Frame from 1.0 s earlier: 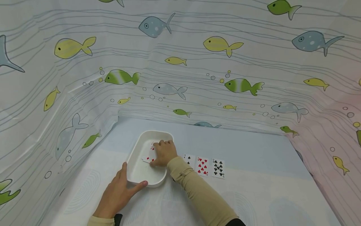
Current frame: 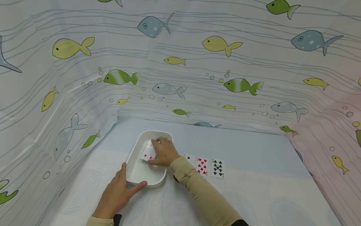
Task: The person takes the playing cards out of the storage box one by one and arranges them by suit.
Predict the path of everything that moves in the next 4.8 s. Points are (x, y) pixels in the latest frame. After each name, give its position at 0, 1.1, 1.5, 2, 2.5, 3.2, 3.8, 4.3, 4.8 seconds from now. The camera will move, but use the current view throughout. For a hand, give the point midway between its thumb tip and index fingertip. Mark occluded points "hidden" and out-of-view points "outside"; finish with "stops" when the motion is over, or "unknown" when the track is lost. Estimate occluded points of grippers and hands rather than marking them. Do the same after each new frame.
four of diamonds playing card: (151, 151) (164, 156) (183, 157) (204, 159) (226, 163) (234, 171) (233, 171) (233, 172) hidden
right hand: (146, 152) (160, 155) (178, 157) (200, 159) (221, 164) (230, 172) (229, 172) (224, 165) (206, 149)

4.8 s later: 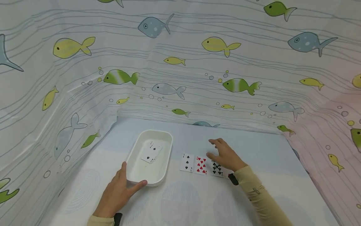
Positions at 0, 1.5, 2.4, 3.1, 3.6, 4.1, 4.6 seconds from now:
two of spades playing card: (151, 153) (151, 153) (151, 154) (152, 154) (152, 151) (151, 149) (158, 151)
right hand: (205, 148) (149, 141) (147, 152) (148, 152) (147, 151) (147, 148) (153, 150)

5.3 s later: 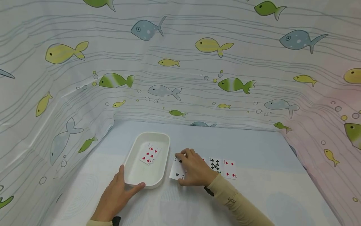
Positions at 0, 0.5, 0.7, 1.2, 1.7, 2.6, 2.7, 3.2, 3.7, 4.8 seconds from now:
two of spades playing card: (179, 168) (182, 185) (181, 187) stops
right hand: (173, 168) (177, 185) (177, 187) (175, 186) (161, 156) (140, 152) (140, 153) (143, 155) stops

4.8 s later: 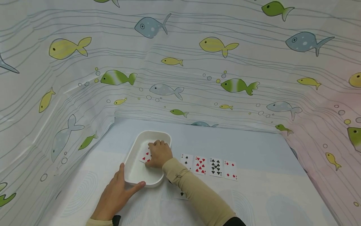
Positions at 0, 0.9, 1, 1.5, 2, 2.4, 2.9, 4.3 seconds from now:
six of hearts playing card: (149, 155) (146, 150) (146, 150) (149, 154) (163, 161) (181, 160) (196, 161) (201, 189)
right hand: (145, 154) (141, 148) (141, 148) (143, 152) (158, 161) (175, 159) (190, 161) (196, 190)

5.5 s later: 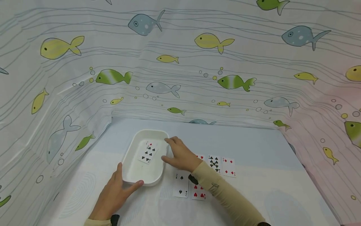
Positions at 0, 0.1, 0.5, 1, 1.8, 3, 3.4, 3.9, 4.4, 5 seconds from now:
right hand: (160, 148) (157, 145) (150, 141) (144, 148) (143, 155) (143, 156) (143, 156) (141, 154) (140, 153) (139, 156)

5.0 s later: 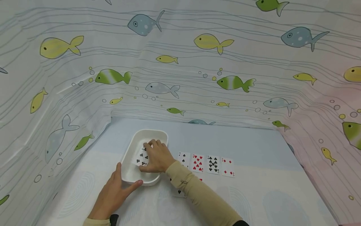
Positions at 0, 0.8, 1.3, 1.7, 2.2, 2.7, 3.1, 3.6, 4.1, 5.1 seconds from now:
six of clubs playing card: (144, 156) (154, 160) (167, 167) (179, 173) (193, 176) (206, 178) (215, 187) (216, 189) stops
right hand: (138, 156) (149, 159) (161, 167) (173, 173) (188, 176) (202, 179) (210, 188) (211, 189) (203, 176) (163, 153)

